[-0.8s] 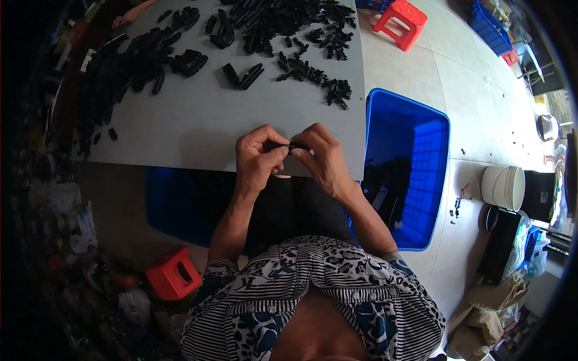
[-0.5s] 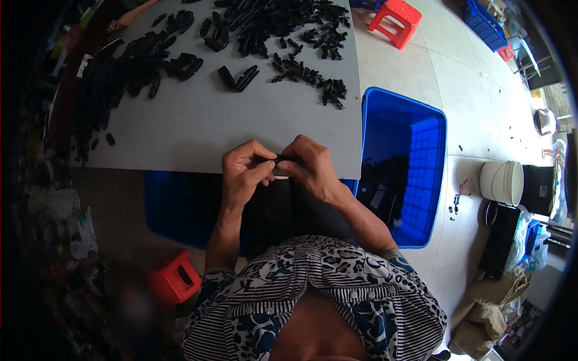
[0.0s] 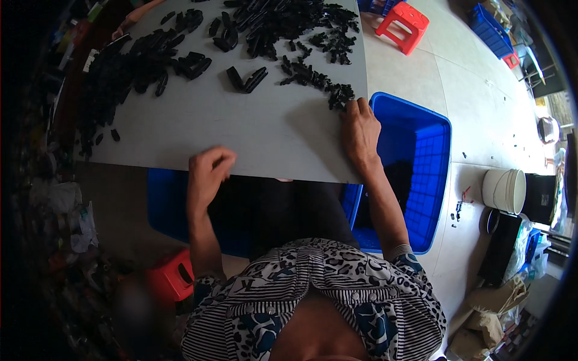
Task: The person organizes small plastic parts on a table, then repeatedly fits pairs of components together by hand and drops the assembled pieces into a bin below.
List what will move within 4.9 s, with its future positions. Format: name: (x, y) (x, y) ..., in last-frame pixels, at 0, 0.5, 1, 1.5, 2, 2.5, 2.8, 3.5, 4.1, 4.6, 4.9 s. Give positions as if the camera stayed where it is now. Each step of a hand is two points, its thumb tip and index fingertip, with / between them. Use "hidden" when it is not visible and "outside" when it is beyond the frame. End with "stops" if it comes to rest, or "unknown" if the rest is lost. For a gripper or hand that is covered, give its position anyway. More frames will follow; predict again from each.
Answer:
black oblong plastic housing: (256, 79) (258, 77) (269, 101) (282, 135) (283, 140) (298, 143) (299, 154) (296, 152) (284, 179) hidden hidden
small black plastic insert: hidden (330, 128) (332, 136) (326, 138) (312, 142) (307, 145) (305, 148) hidden hidden hidden hidden
small black plastic insert: hidden (328, 122) (333, 132) (333, 132) (333, 132) (333, 132) (333, 132) (333, 132) (333, 132) (318, 139) (308, 149)
left hand: (232, 159)/(233, 157) (257, 84)/(254, 72) (272, 104)/(268, 102) (286, 142)/(280, 126) (284, 147)/(284, 131) (293, 147)/(294, 131) (298, 157)/(294, 141) (296, 152)/(297, 147) (274, 178)/(277, 176) (221, 155)/(224, 147) (242, 83)/(237, 73)
right hand: (344, 116)/(350, 110) (337, 133)/(338, 127) (338, 135)/(344, 130) (329, 144)/(337, 142) (317, 147)/(323, 144) (309, 150)/(314, 143) (308, 154)/(314, 145) (311, 159)/(316, 152) (294, 178)/(300, 168) (322, 145)/(327, 141) (311, 153)/(312, 149)

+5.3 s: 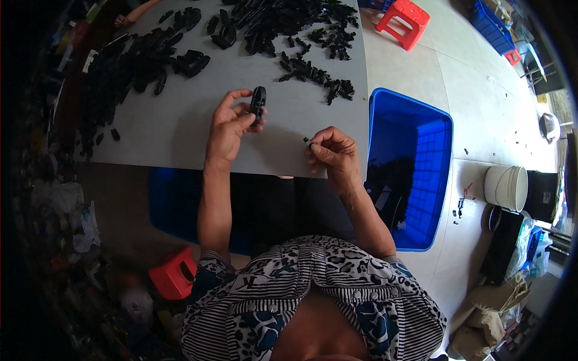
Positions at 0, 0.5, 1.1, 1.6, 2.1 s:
black oblong plastic housing: (257, 105) (285, 134) (286, 149) (274, 155) (217, 201)
small black plastic insert: (308, 143) (294, 138) (294, 154) hidden hidden
left hand: (253, 112)/(250, 93) (288, 146)/(286, 115) (291, 158)/(291, 147) (282, 154)/(282, 150) (219, 194)/(222, 189)
right hand: (312, 145)/(314, 145) (297, 141)/(299, 140) (301, 156)/(303, 152) (292, 159)/(296, 156) (240, 203)/(239, 189)

